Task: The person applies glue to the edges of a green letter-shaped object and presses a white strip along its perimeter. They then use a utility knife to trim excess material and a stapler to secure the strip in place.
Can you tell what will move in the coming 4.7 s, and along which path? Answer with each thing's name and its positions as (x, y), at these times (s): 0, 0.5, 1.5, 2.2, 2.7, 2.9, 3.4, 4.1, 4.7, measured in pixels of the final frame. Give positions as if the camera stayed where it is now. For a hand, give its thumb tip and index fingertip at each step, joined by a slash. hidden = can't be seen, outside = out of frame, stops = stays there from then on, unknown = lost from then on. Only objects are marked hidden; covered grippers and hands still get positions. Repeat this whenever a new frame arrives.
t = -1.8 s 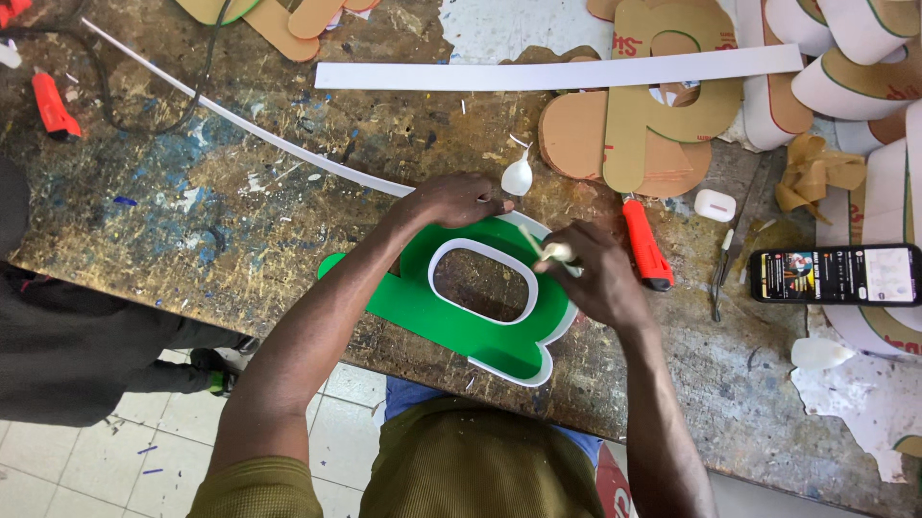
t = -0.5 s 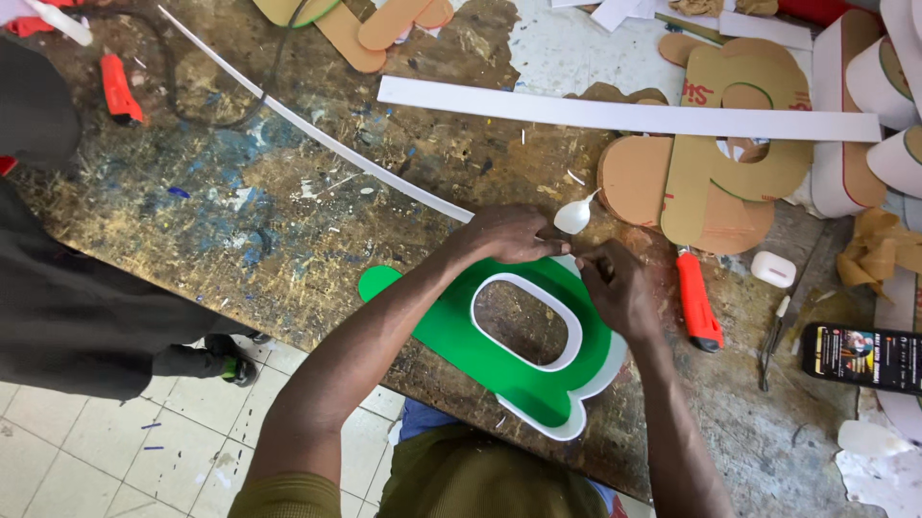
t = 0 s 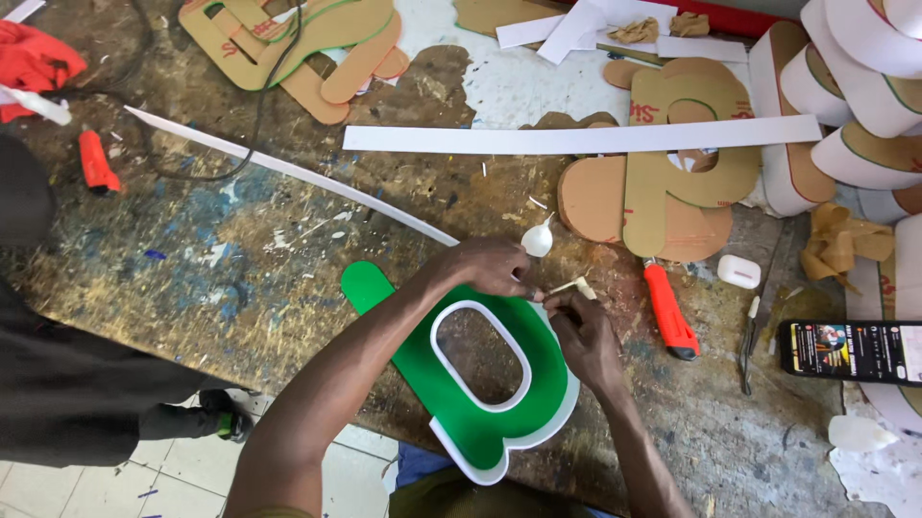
green letter with white rim: (468, 360) (469, 351) (484, 308) (467, 320) (464, 306) (470, 296) stops
long flexible white edging strip: (396, 214) (400, 210) (435, 205) (412, 215) (400, 193) (401, 206) (403, 214) stops
brown spray bottle with cream nozzle: (591, 305) (598, 340) stops
left hand: (532, 299)/(511, 290) (527, 271)/(512, 282) (487, 266)/(499, 267) (479, 282)/(501, 264) (454, 251)/(460, 228) (468, 249)/(479, 244) (455, 258)/(483, 249) (463, 257)/(486, 251) (454, 268)/(482, 252)
right hand: (554, 314)/(547, 308) (540, 303)/(545, 288) (554, 289)/(547, 284) (532, 311)/(521, 261) (534, 303)/(536, 270) (541, 305)/(536, 278) (538, 291)/(538, 275) stops

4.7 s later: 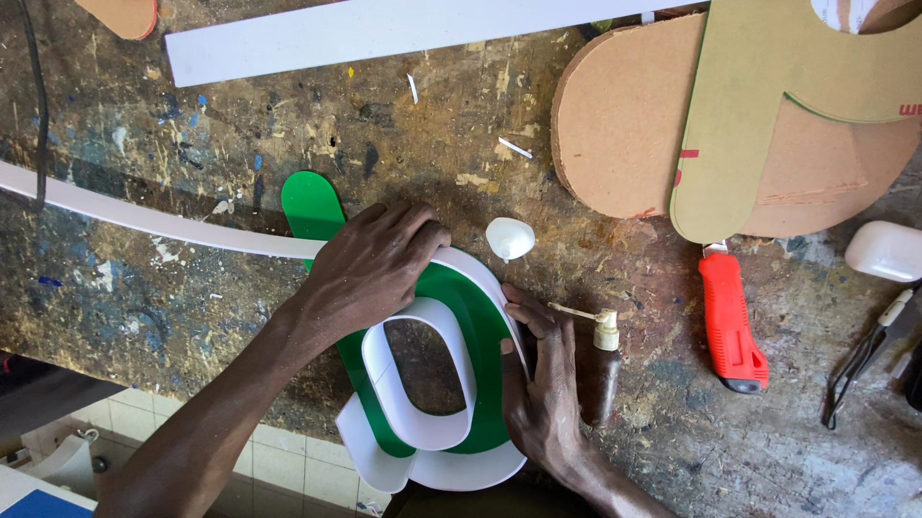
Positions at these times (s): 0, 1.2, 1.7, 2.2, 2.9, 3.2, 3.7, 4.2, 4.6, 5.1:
green letter with white rim: (411, 340) (411, 342) (411, 350) (418, 348) (435, 347) stops
long flexible white edging strip: (267, 245) (265, 248) (243, 254) (235, 248) (242, 234) (248, 237) stops
small white glue bottle: (510, 237) (510, 237) (510, 237) (543, 249) (508, 326) (502, 322) (500, 332) (511, 342) (513, 344) (545, 342)
left hand: (396, 269)/(431, 246) (405, 255)/(436, 246) (432, 256)/(439, 246) (443, 246)/(448, 235) (452, 242)/(458, 223) (446, 229)/(464, 217) (437, 230)/(456, 215) (449, 239)/(452, 218) stops
right hand: (511, 343)/(509, 310) (511, 343)/(509, 308) (544, 339)/(566, 287) (531, 292)/(539, 232) (476, 343)/(498, 329) (473, 336)/(493, 322) (468, 347)/(490, 340) (490, 346)/(503, 349) (493, 349)/(505, 353) (511, 352)/(549, 342)

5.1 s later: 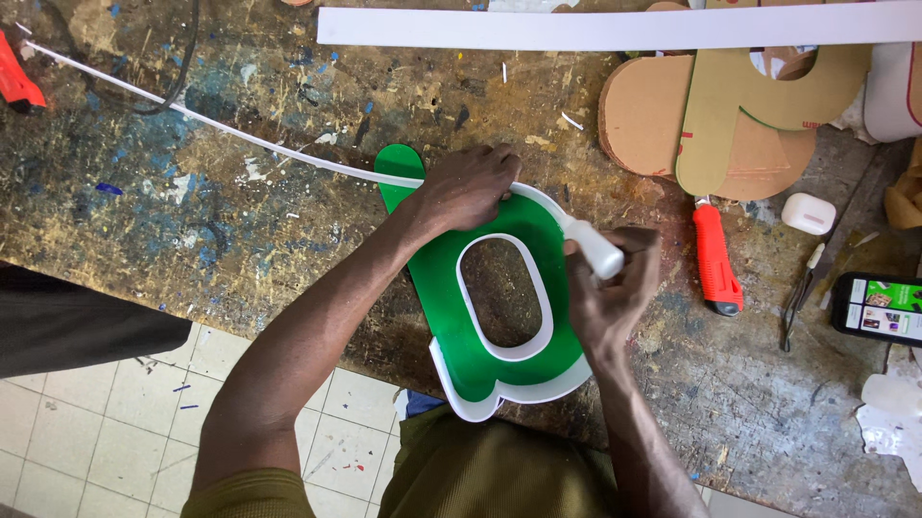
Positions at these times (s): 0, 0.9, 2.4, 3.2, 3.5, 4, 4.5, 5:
long flexible white edging strip: (343, 168) (342, 168) (343, 171) (347, 167) (369, 154) (395, 154) (369, 152) (384, 154)
small white glue bottle: (594, 248) (580, 166) stops
brown spray bottle with cream nozzle: (627, 303) (627, 303) (643, 226) (624, 227) stops
left hand: (508, 191)/(509, 173) (503, 190)/(516, 167) (536, 174)/(508, 185) (541, 179)/(519, 194) (564, 205)/(537, 209) (567, 220)/(543, 225) (450, 187)/(456, 168) (517, 202)/(513, 185)
right hand: (574, 244)/(605, 232) (636, 209)/(669, 180) (628, 215)/(636, 215) (558, 224)/(544, 193) (575, 252)/(571, 224) (576, 234)/(575, 228) (579, 244)/(576, 227) (597, 273)/(594, 261)

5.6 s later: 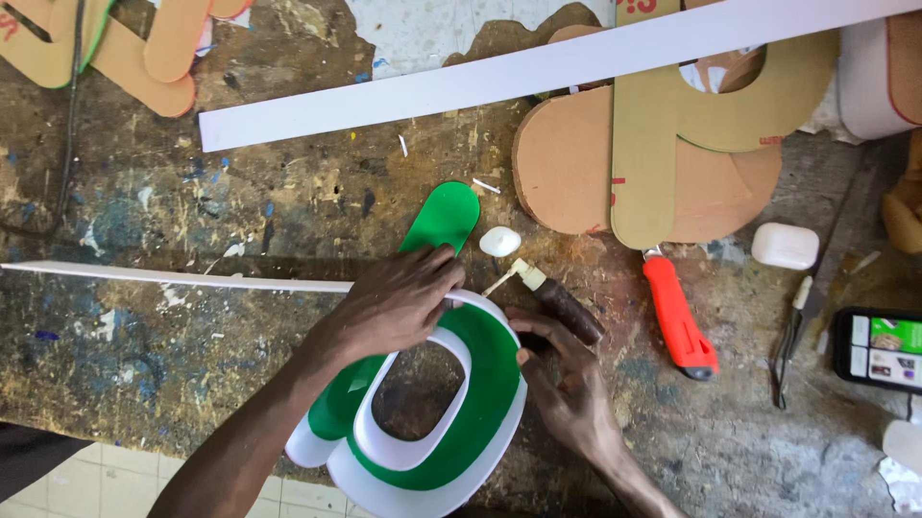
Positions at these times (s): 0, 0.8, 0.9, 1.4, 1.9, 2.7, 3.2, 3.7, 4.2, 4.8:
green letter with white rim: (418, 360) (429, 335) (428, 334) (427, 338) (426, 355) stops
long flexible white edging strip: (295, 285) (323, 282) (324, 281) (325, 285) (306, 297) (292, 295) stops
small white glue bottle: (500, 242) (500, 242) (500, 242) (500, 242) (500, 242) (559, 404) (501, 376) (495, 370) (508, 389) (505, 383)
left hand: (446, 304)/(449, 289) (429, 328)/(464, 294) (429, 323)/(463, 294) (434, 328)/(465, 296) (438, 320)/(461, 291) (461, 296)/(461, 282) (461, 297)/(460, 280) (461, 296)/(459, 282) stops
right hand: (520, 352)/(508, 323) (523, 347)/(527, 304) (525, 346)/(528, 308) (525, 350)/(527, 311) (532, 307)/(546, 249) (542, 399)/(569, 384) (499, 375)/(504, 370) (497, 366)/(495, 364) (507, 383)/(508, 384) (511, 382)/(507, 379)

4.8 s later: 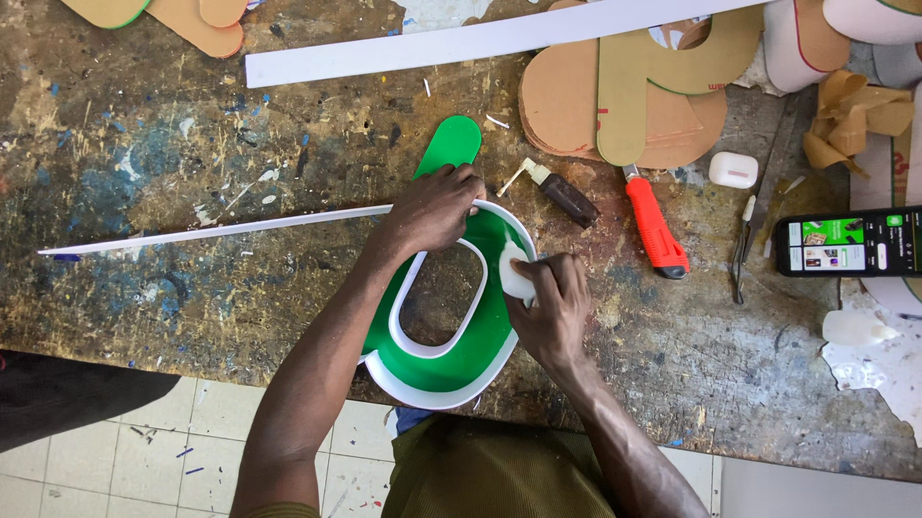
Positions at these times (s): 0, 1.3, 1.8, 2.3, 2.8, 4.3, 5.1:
long flexible white edging strip: (323, 216) (324, 217) (324, 219) (329, 222) (336, 211) (336, 203) (330, 211)
small white glue bottle: (516, 270) (522, 211) (485, 149) (494, 155) stops
right hand: (519, 278)/(518, 267) (510, 222)/(519, 191) (494, 170)/(488, 120) (510, 196)/(498, 194) (507, 212)/(505, 211) (494, 206)/(493, 194) (491, 206)/(507, 190)

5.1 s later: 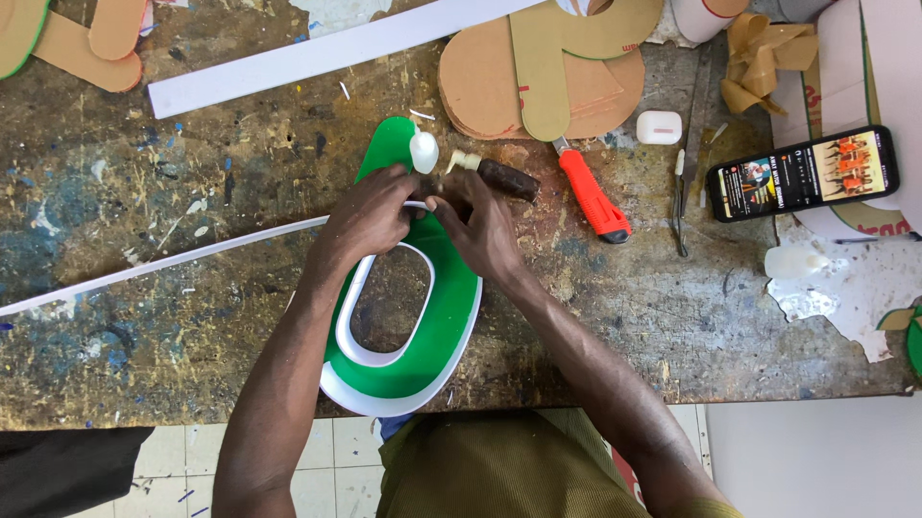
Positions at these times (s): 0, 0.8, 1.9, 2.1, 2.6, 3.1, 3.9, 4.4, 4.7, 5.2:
green letter with white rim: (398, 279) (400, 274) (406, 233) (407, 230) (405, 247) (401, 260) (402, 276) stops
long flexible white edging strip: (262, 235) (262, 228) (295, 194) (297, 191) (291, 207) (275, 217) (266, 226) stops
right hand: (426, 202)/(442, 184) (450, 195)/(452, 182) (460, 221)/(465, 189) (459, 217)/(461, 182) (462, 222)/(470, 191) (456, 219)/(465, 188) (424, 197)/(432, 192) (425, 202)/(434, 201) stops

